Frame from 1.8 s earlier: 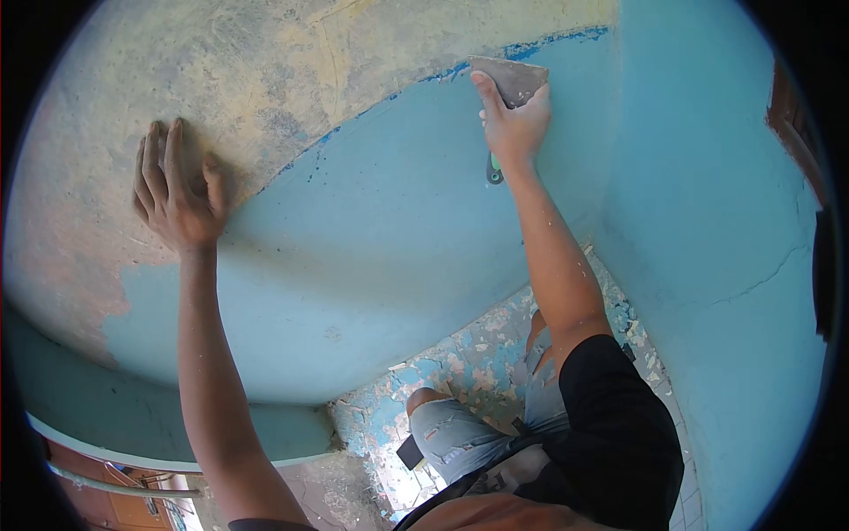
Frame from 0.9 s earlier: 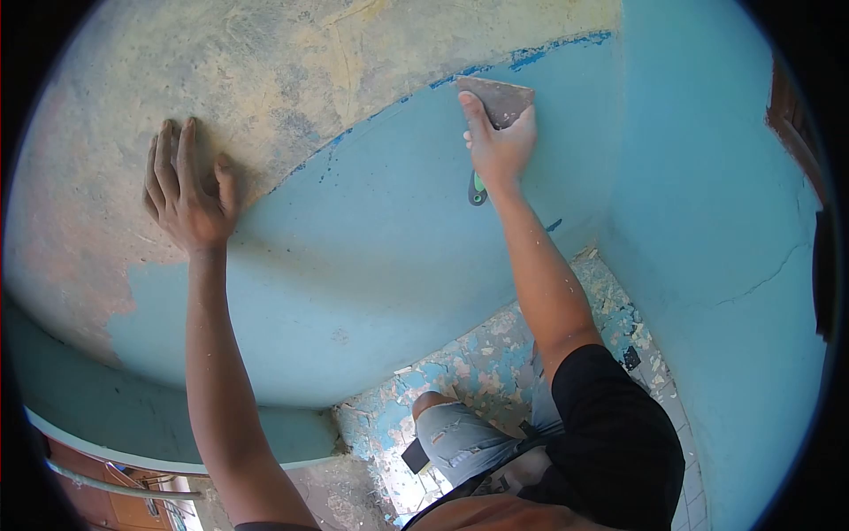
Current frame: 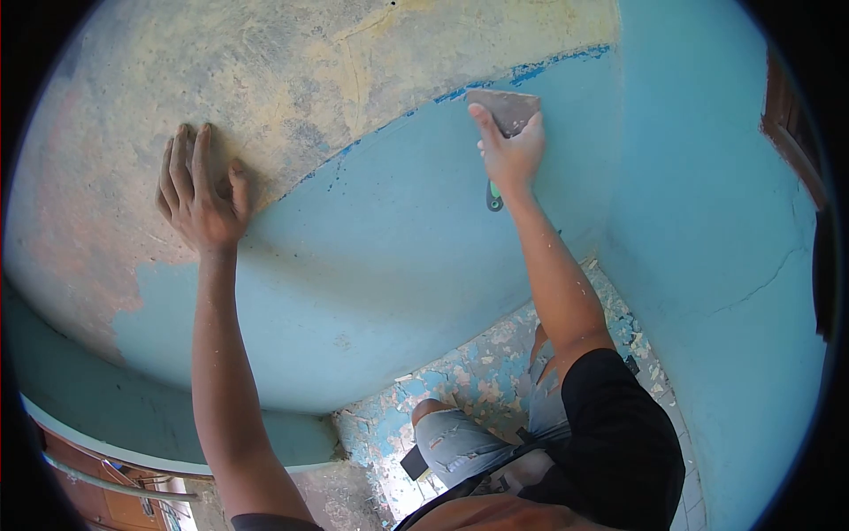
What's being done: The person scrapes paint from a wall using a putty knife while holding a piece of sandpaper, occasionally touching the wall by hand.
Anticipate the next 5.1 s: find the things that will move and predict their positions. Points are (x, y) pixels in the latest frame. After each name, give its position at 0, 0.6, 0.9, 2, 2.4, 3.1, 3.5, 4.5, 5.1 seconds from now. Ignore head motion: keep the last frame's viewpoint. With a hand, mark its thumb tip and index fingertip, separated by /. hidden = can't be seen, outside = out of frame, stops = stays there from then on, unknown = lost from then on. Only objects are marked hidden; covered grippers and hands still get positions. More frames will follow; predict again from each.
putty knife with green and black handle: (507, 115) (493, 123) (483, 129) (478, 129) (481, 127) (481, 129) (470, 136) (480, 127) (455, 145)
right hand: (479, 99)/(505, 113) (459, 114)/(492, 118) (450, 119)/(495, 114) (443, 122)/(487, 116) (438, 123)/(478, 122) (439, 130)/(481, 123) (447, 118)/(484, 118) (443, 118)/(475, 121) (419, 139)/(465, 128)

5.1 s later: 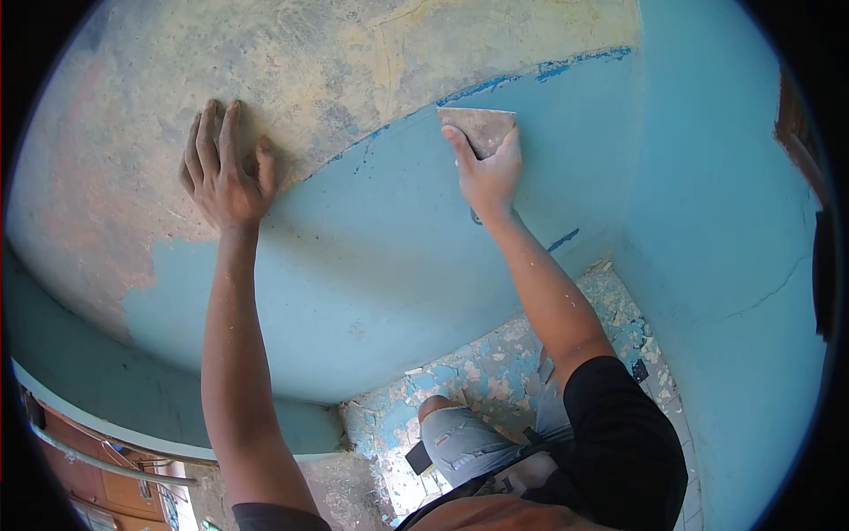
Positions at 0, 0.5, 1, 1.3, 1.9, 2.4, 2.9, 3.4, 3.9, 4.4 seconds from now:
putty knife with green and black handle: (482, 135) (479, 134) (488, 126) (473, 132) (471, 140) (461, 145) (469, 141) stops
right hand: (448, 127)/(492, 120) (454, 117)/(487, 120) (452, 117)/(484, 120) (435, 128)/(475, 122) (435, 134)/(473, 129) (426, 141)/(466, 132) (432, 136)/(472, 131) (428, 135)/(466, 129) stops

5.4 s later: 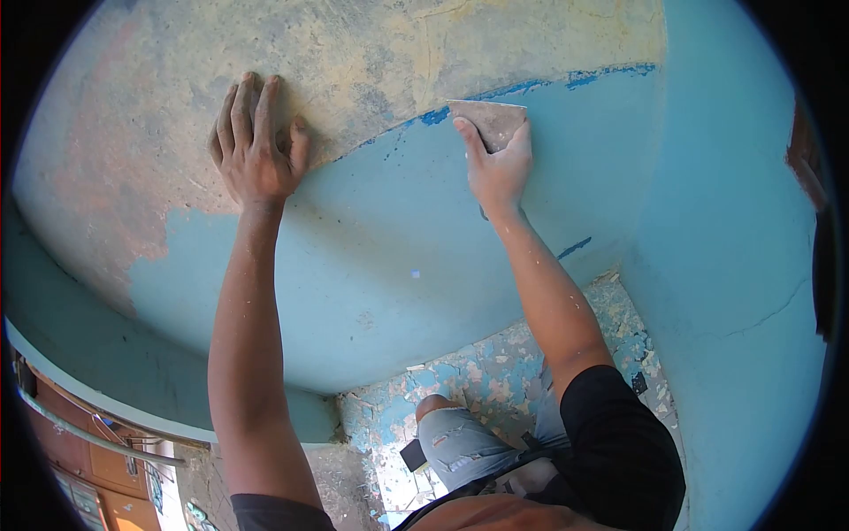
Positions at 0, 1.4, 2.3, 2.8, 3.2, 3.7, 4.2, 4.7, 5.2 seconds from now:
putty knife with green and black handle: (492, 129) (512, 346) (503, 349) (504, 341) (538, 232) (569, 115) (568, 114) (558, 117) (557, 125)
left hand: (293, 117)/(275, 75) (462, 173)/(446, 125) (441, 220)/(446, 171) (335, 179)/(363, 131) (310, 138)/(308, 87) (303, 137)/(305, 88) (304, 134)/(299, 86) unknown
right hand: (451, 123)/(491, 128) (502, 348)/(510, 347) (492, 349)/(499, 351) (492, 341)/(502, 339) (522, 225)/(533, 217) (543, 96)/(569, 110) (541, 97)/(565, 108) (529, 103)/(562, 107) (528, 112)/(563, 113)

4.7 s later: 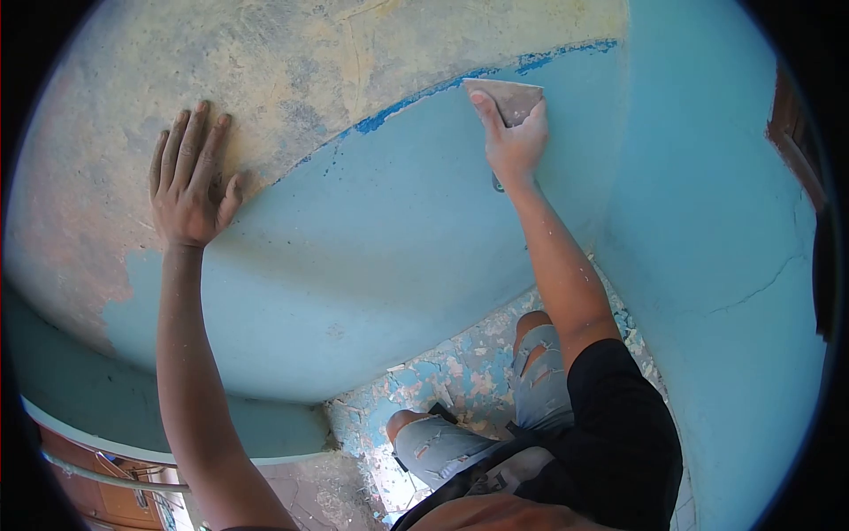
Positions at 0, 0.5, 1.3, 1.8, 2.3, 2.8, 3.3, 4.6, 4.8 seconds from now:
putty knife with green and black handle: (509, 106) (508, 114) (500, 116) (515, 105) (516, 105) (504, 108) (504, 112) (490, 118) (479, 123)
right hand: (474, 95)/(513, 94) (475, 104)/(515, 101) (467, 105)/(505, 104) (482, 91)/(512, 99) (485, 89)/(511, 97) (471, 96)/(507, 93) (473, 97)/(508, 98) (453, 108)/(492, 107) (446, 111)/(487, 106)

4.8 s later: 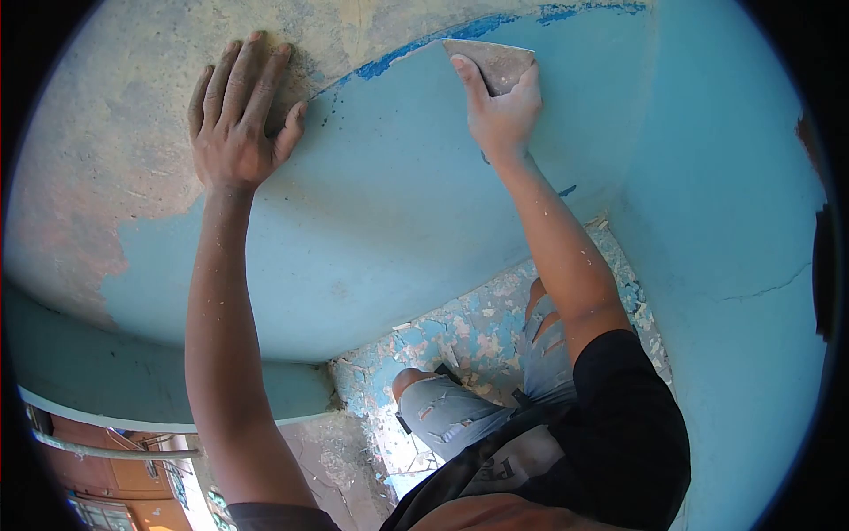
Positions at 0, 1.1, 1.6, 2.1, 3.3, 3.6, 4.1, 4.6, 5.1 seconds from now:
putty knife with green and black handle: (496, 72) (502, 70) (493, 75) (503, 75) (506, 65) (482, 74) (502, 68) (509, 65) (467, 262)
right hand: (459, 57)/(505, 55) (472, 54)/(505, 54) (462, 66)/(500, 59) (464, 59)/(505, 62) (458, 56)/(498, 57) (446, 62)/(486, 61) (451, 58)/(492, 57) (462, 56)/(499, 57) (450, 259)/(462, 255)

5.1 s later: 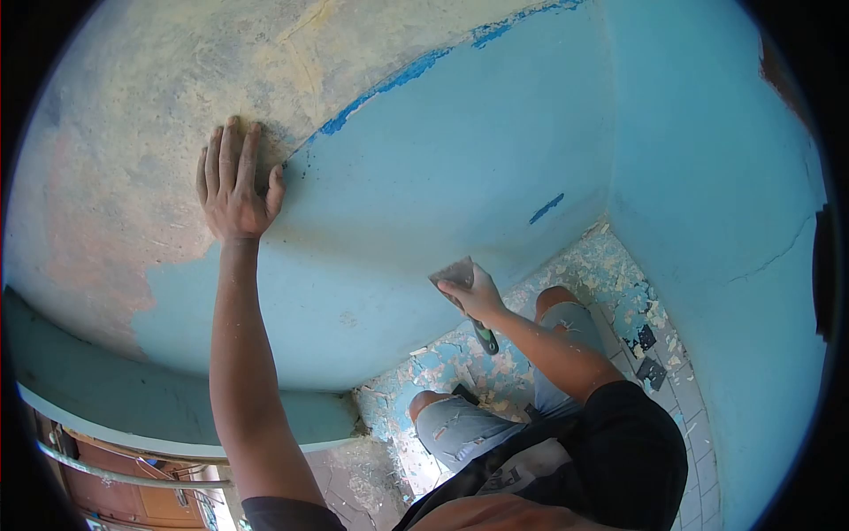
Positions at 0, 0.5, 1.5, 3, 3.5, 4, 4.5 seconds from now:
putty knife with green and black handle: (458, 283) (496, 326) (489, 340) (428, 103) (424, 102) (390, 128) (383, 130)
left hand: (275, 161)/(256, 121) (349, 157)/(308, 113) (350, 206)/(368, 168) (234, 190)/(212, 147) stops
right hand: (440, 281)/(455, 277) (481, 324)/(488, 325) (474, 342)/(485, 340) (389, 102)/(430, 97) (370, 110)/(413, 100) (347, 134)/(384, 124) (341, 140)/(375, 125)

